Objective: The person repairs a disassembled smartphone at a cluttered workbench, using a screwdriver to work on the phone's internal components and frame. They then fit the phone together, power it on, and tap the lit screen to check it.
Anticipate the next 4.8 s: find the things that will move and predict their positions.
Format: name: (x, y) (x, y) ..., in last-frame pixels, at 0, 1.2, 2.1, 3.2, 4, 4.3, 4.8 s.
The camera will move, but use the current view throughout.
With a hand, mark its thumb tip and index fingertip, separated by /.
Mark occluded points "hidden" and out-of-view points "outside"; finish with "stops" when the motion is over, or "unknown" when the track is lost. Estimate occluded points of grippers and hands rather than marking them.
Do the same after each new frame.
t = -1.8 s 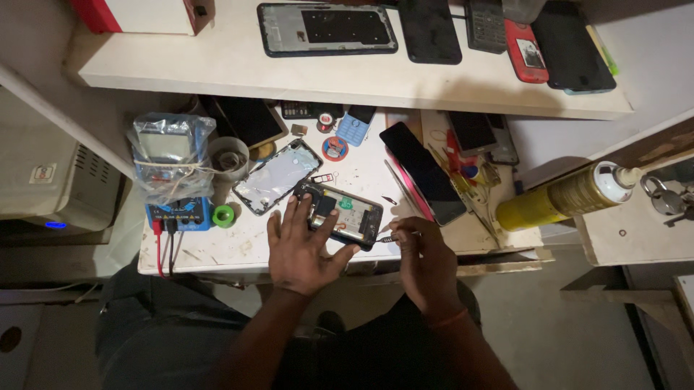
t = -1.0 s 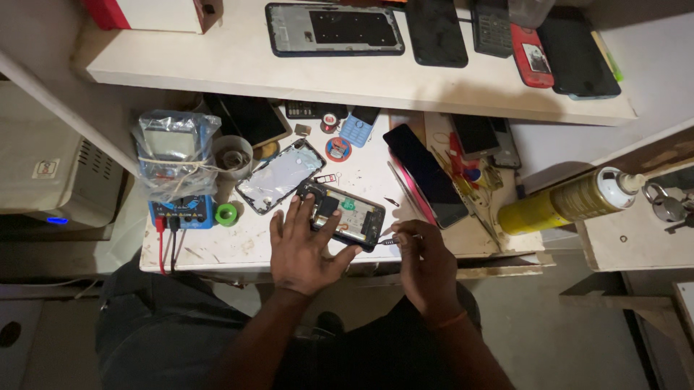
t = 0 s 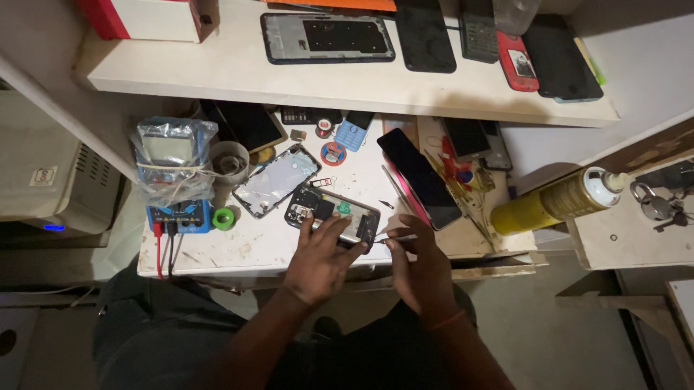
silver precision screwdriver: (397, 238) (392, 240) (381, 239) (377, 238) (348, 184) (348, 187) (396, 208)
right hand: (392, 243)/(403, 218) (386, 245)/(397, 219) (373, 237)/(386, 227) (369, 237)/(378, 232) (354, 187)/(344, 180) (354, 192)/(348, 186) (386, 215)/(387, 214)

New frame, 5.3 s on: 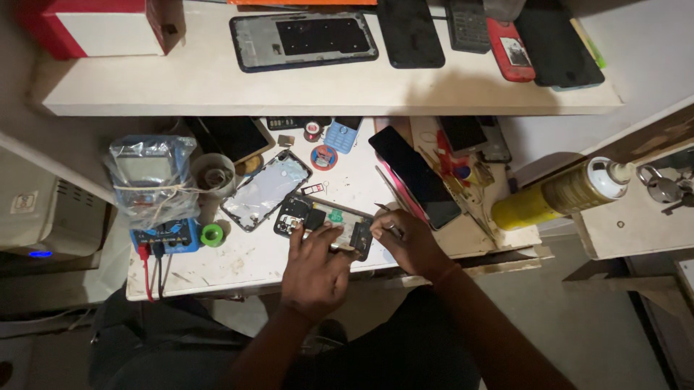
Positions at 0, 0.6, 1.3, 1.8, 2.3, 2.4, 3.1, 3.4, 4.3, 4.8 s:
silver precision screwdriver: (393, 230) (390, 232) (383, 236) (432, 227) (405, 208) (401, 209) (399, 213) (397, 214) (393, 218) (388, 221)
left hand: (341, 267)/(350, 256) (341, 266)/(350, 256) (342, 268)/(351, 256) (343, 268)/(351, 259) (344, 267)/(351, 258) (343, 266)/(350, 257) (344, 267)/(351, 258) (343, 267)/(350, 259) (343, 268)/(349, 259) (346, 270)/(364, 246)
right hand: (375, 234)/(375, 229) (373, 235)/(374, 229) (379, 246)/(371, 235) (423, 207)/(414, 216) (394, 221)/(429, 180) (390, 222)/(426, 179) (387, 225)/(412, 191) (386, 225)/(410, 190) (384, 228)/(401, 195) (378, 228)/(382, 203)

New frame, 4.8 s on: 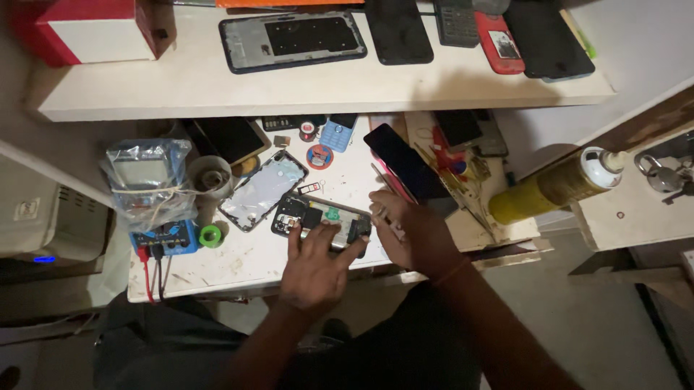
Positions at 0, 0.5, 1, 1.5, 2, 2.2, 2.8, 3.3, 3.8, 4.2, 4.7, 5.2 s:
silver precision screwdriver: (383, 214) (379, 213) (380, 215) hidden hidden hidden (382, 211) (392, 190) (356, 167) (345, 171) (383, 211) (372, 211)
right hand: (373, 222)/(376, 197) (368, 223)/(369, 207) (366, 223)/(375, 209) (370, 221)/(378, 213) (368, 219)/(370, 209) (368, 220)/(374, 205) (370, 217)/(377, 198) (389, 188)/(393, 170) (345, 168)/(345, 168) (344, 172)/(343, 170) (378, 217)/(378, 213) (367, 215)/(368, 210)

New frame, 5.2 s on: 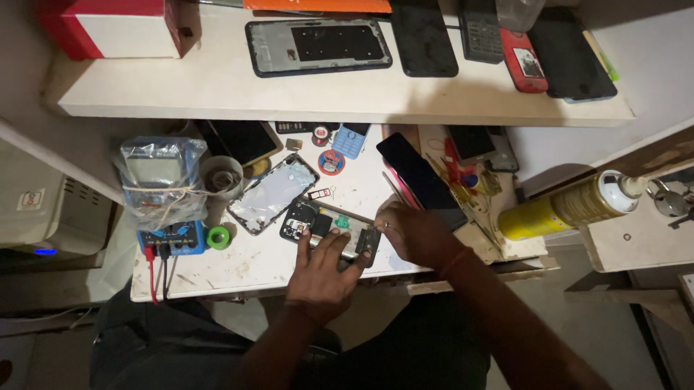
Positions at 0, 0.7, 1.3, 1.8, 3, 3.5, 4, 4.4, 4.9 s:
right hand: (380, 229)/(380, 224) (390, 248)/(380, 232) (384, 236)/(382, 231) (380, 229)/(381, 227) stops

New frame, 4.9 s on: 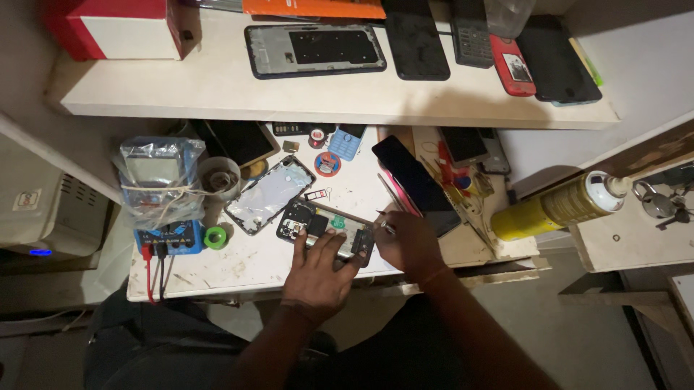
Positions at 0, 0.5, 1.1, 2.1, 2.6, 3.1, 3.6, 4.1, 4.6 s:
left hand: (350, 276)/(361, 255) (350, 277)/(361, 255) (351, 277)/(361, 254) (350, 278)/(361, 253) (350, 276)/(361, 253) (351, 279)/(361, 255) (432, 365)/(447, 355) (352, 251)/(348, 224) (349, 253)/(349, 227)

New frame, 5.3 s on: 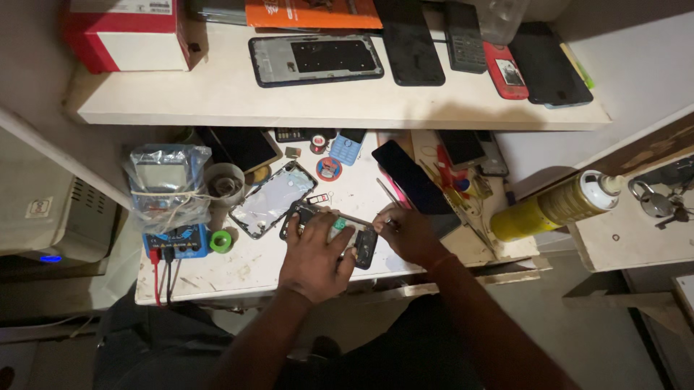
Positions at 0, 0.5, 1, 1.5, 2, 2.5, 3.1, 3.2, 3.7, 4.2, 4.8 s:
silver precision screwdriver: (388, 222) (387, 220) (386, 220) (387, 222) (388, 225) (387, 220) (393, 211) (395, 202) (372, 221) stops
slim metal tweezers: (388, 193) (388, 193) (388, 193) (388, 193) (388, 193) (388, 193) (388, 193) (388, 193) (388, 193) (388, 193) (416, 210)
right hand: (376, 228)/(377, 227) (374, 228)/(378, 225) (374, 227)/(377, 225) (376, 229)/(376, 228) (374, 230)/(375, 228) (379, 228)/(378, 227) (382, 215)/(381, 214) (384, 206)/(385, 202) (382, 187)/(383, 191) (405, 212)/(408, 211) (401, 225)/(408, 215)

